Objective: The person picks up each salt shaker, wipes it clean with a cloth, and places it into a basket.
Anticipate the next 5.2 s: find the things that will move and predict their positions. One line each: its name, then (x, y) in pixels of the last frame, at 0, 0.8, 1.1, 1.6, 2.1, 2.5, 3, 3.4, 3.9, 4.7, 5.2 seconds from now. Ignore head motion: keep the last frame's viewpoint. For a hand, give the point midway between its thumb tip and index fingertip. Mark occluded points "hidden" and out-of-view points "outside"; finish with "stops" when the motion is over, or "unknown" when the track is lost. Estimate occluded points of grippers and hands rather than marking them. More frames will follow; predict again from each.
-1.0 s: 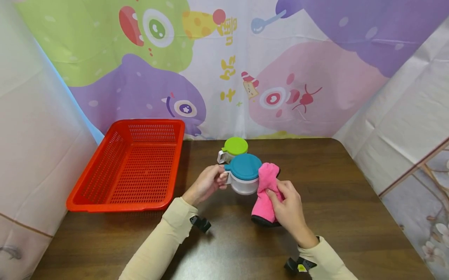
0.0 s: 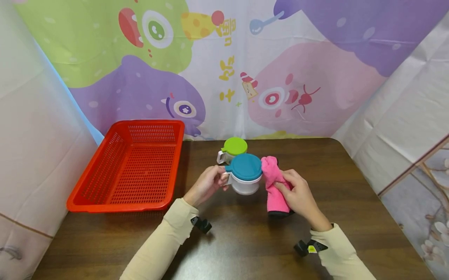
salt shaker with blue lid: (246, 173) (247, 176) (248, 177) (250, 180) (250, 182) (249, 184) (249, 186) (249, 187) (250, 187) (251, 186) (250, 184)
pink cloth with black trim: (275, 185) (281, 170) (277, 166) (272, 161) (265, 160) (261, 163) (255, 166) (253, 165) (254, 165) (261, 162) (269, 164)
right hand: (270, 177) (276, 163) (273, 159) (268, 158) (261, 159) (257, 163) (252, 167) (249, 167) (249, 165) (256, 160) (263, 162)

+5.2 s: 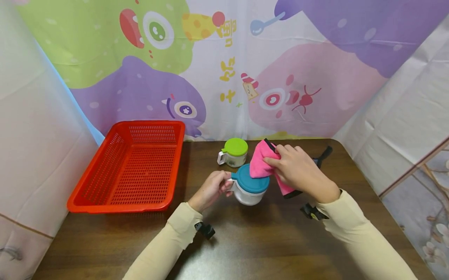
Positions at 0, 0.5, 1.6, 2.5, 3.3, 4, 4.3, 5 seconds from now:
pink cloth with black trim: (269, 165) (271, 168) (263, 174) (252, 172) (257, 166) (269, 166) stops
right hand: (264, 163) (267, 167) (259, 174) (249, 172) (253, 164) (263, 164) (267, 164) (266, 167)

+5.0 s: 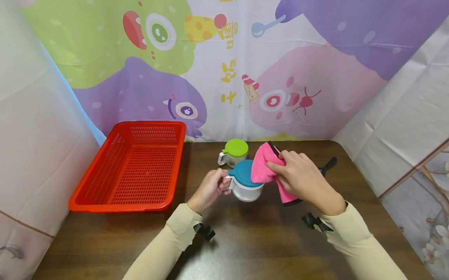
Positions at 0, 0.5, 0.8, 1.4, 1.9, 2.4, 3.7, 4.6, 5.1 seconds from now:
salt shaker with blue lid: (246, 180) (244, 181) (243, 183) (245, 190) (244, 182) (242, 177) (237, 169) (222, 149) (210, 138)
pink cloth with black trim: (271, 169) (264, 173) (258, 175) (254, 176) (261, 171) (271, 171) (286, 181) (290, 189) (289, 191)
left hand: (223, 176) (224, 175) (224, 177) (224, 178) (223, 177) (221, 175) (212, 170) (195, 152) (184, 142)
right hand: (267, 168) (261, 173) (257, 174) (252, 176) (259, 170) (268, 169) (280, 175) (284, 181) (283, 183)

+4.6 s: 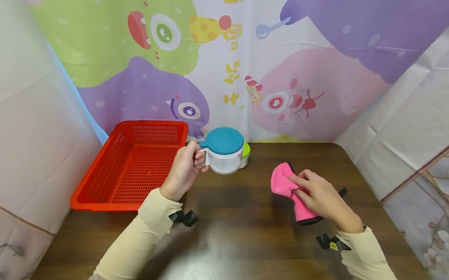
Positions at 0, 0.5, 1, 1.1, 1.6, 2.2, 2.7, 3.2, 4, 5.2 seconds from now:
salt shaker with blue lid: (224, 150) (215, 138) (200, 125) (195, 122) (174, 116) (157, 117) (152, 120) (151, 130) (154, 139) (154, 141)
pink cloth with black trim: (292, 191) (291, 193) (289, 196) (288, 196) (290, 198) (292, 198) (291, 199) (291, 201) stops
left hand: (198, 152) (187, 143) (171, 131) (167, 130) (147, 124) (134, 124) (131, 129) (132, 135) (135, 143) (139, 144)

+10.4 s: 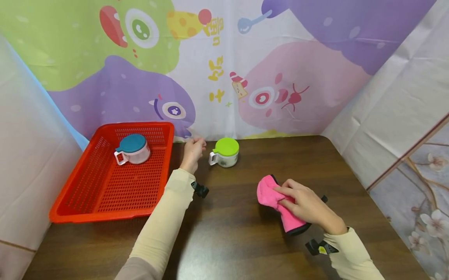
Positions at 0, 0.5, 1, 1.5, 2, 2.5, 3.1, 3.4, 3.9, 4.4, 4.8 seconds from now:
salt shaker with green lid: (227, 152) (227, 152) (227, 152) (227, 152) (227, 153) (227, 153) (227, 153) (226, 156) (227, 156) (231, 158) (232, 160)
left hand: (204, 141) (204, 147) (209, 150) (214, 152) (217, 154) (217, 159) (214, 160) stops

